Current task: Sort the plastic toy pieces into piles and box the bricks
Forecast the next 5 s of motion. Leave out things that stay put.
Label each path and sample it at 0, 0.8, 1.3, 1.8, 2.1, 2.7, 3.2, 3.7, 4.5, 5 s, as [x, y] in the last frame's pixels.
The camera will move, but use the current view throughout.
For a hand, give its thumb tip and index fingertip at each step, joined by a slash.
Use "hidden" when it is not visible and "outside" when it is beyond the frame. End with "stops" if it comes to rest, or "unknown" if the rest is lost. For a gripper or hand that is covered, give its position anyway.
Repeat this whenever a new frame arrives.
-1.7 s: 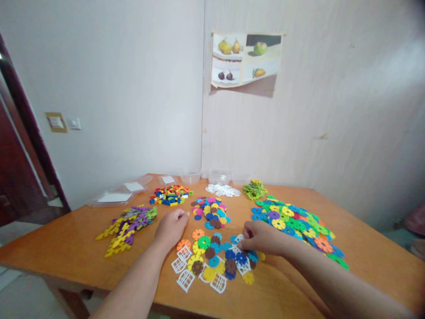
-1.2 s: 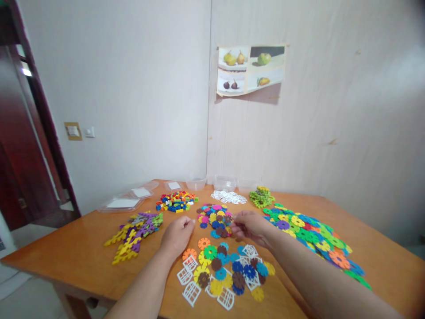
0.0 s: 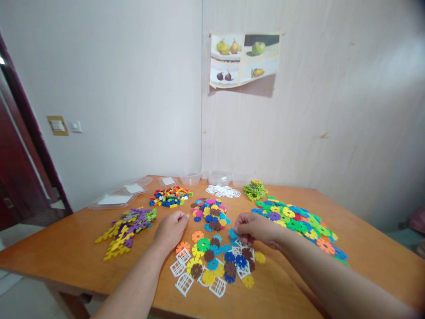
small brown flower disc: [230, 269] [230, 269] [229, 251] hidden hidden hidden hidden hidden hidden hidden
small dark blue flower disc: [230, 258] [230, 258] [230, 258] [230, 258] [229, 258] [224, 245] [220, 221] hidden hidden hidden
small dark blue flower disc: [241, 261] [241, 261] [241, 261] [241, 261] [241, 261] [241, 261] [241, 261] [240, 259] [221, 219] hidden
right hand: [236, 232]/[239, 232] [235, 280]/[234, 264] [230, 248]/[232, 248] [226, 223]/[228, 222] [232, 263]/[234, 254] [227, 245]/[230, 242] [222, 219]/[224, 216] [246, 270]/[244, 257] [218, 215]/[224, 215] [214, 261]/[218, 247]

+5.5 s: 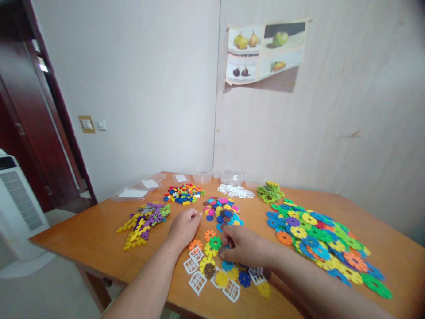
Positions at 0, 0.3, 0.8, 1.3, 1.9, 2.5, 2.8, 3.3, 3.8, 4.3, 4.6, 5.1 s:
large green flower disc: [216, 243] [216, 243] [216, 243] [216, 243] [216, 243] [216, 243] [216, 243] [216, 243] [215, 243] [239, 222] [284, 208] hidden
small brown flower disc: [222, 253] [224, 235] [224, 224] hidden hidden hidden hidden hidden hidden hidden hidden hidden
small brown flower disc: [228, 244] [228, 244] [228, 244] [228, 244] [228, 244] [228, 244] [227, 245] [226, 218] hidden hidden hidden hidden
small light blue flower disc: [227, 250] [227, 250] [227, 250] [226, 248] [227, 243] [232, 216] hidden hidden hidden hidden hidden hidden
left hand: [201, 214]/[197, 224] [201, 214]/[196, 224] [201, 213]/[197, 224] [201, 214]/[196, 224] [201, 214]/[197, 224] [207, 218]/[200, 230] [210, 223]/[202, 234] [211, 224]/[201, 236] [211, 223]/[202, 236] [210, 223]/[201, 235] [209, 222]/[203, 233] [207, 219]/[203, 227]
right hand: [227, 257]/[227, 250] [223, 234]/[228, 232] [226, 234]/[231, 232] [225, 248]/[229, 243] [229, 249]/[233, 240] [230, 219]/[234, 220] [231, 258]/[230, 244] [228, 213]/[233, 214] [217, 251]/[225, 244] [241, 217]/[243, 217] [286, 207]/[288, 211] [264, 206]/[263, 210]

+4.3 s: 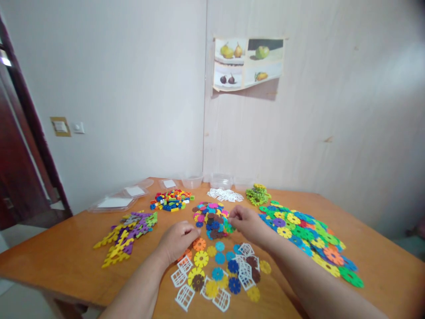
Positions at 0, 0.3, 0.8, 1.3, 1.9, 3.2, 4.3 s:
large green flower disc: [228, 227] [271, 210] hidden hidden hidden hidden hidden
small light blue flower disc: [220, 258] [220, 258] [220, 258] [220, 258] [220, 258] [220, 258] [216, 248]
left hand: [200, 230]/[191, 244] [199, 229]/[193, 241] [196, 227]/[193, 235] [193, 225]/[194, 226] [194, 225]/[194, 228] stops
right hand: [231, 222]/[233, 221] [273, 208]/[275, 212] [252, 210]/[252, 213] [196, 247]/[203, 241] [196, 252]/[198, 241] [256, 231]/[254, 232] [221, 250]/[221, 243]

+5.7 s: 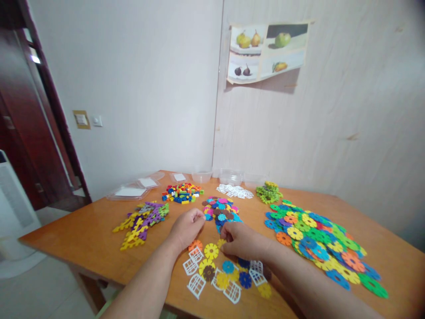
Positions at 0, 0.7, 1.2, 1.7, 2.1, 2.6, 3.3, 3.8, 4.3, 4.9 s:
large yellow flower disc: [211, 251] [211, 251] [213, 249] [231, 234] hidden hidden hidden hidden hidden hidden
small yellow flower disc: [221, 244] [214, 229] stops
white plastic window piece: [255, 245] [255, 245] [255, 245] [255, 245] [255, 245] [255, 245] [255, 241] [246, 194] hidden hidden
right hand: [229, 252]/[226, 243] [214, 258]/[216, 249] [214, 257]/[219, 246] [234, 231]/[234, 230] [285, 221]/[285, 221] [272, 225]/[273, 225] [258, 247]/[253, 238] [249, 197]/[249, 195] [255, 245]/[253, 238] [249, 243]/[246, 233]

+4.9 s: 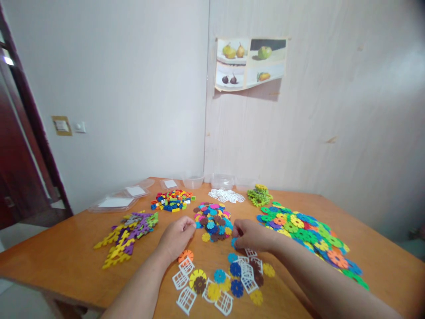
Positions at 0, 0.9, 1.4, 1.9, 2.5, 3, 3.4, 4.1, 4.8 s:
white plastic window piece: [251, 253] [249, 250] [249, 249] [235, 199] hidden hidden hidden hidden hidden
small dark blue flower disc: [235, 269] [235, 269] [235, 269] [235, 269] [235, 268] [225, 231] hidden hidden hidden
white plastic window piece: [247, 271] [247, 271] [247, 271] [247, 271] [247, 271] [247, 271] [246, 272] [244, 263] [233, 198]
right hand: [242, 249]/[238, 238] [255, 255]/[252, 247] [255, 256]/[251, 246] [240, 207]/[242, 204] [243, 281]/[237, 265] [228, 231]/[229, 227] [251, 276]/[249, 262] [252, 276]/[250, 261] [236, 212]/[238, 207]

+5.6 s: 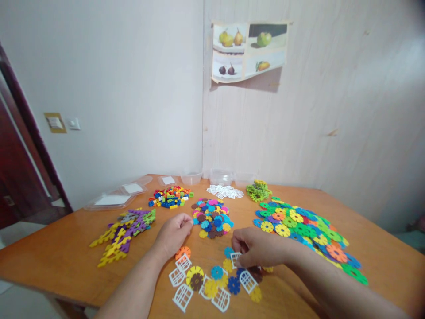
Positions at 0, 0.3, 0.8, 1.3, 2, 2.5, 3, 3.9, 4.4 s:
white plastic window piece: [236, 260] [230, 230] hidden hidden hidden hidden hidden hidden hidden
white plastic window piece: [248, 282] [248, 282] [248, 282] [246, 281] [241, 270] [232, 195] hidden hidden hidden
white plastic window piece: hidden [241, 260] [241, 260] [241, 260] [241, 260] [241, 260] [241, 258] [235, 195] hidden
right hand: [243, 269]/[241, 257] [233, 229]/[235, 225] [241, 234]/[242, 232] [259, 296]/[249, 276] [250, 276]/[244, 266] [236, 205]/[240, 200] [247, 265]/[247, 251] [235, 200]/[241, 198] [254, 250]/[258, 248]

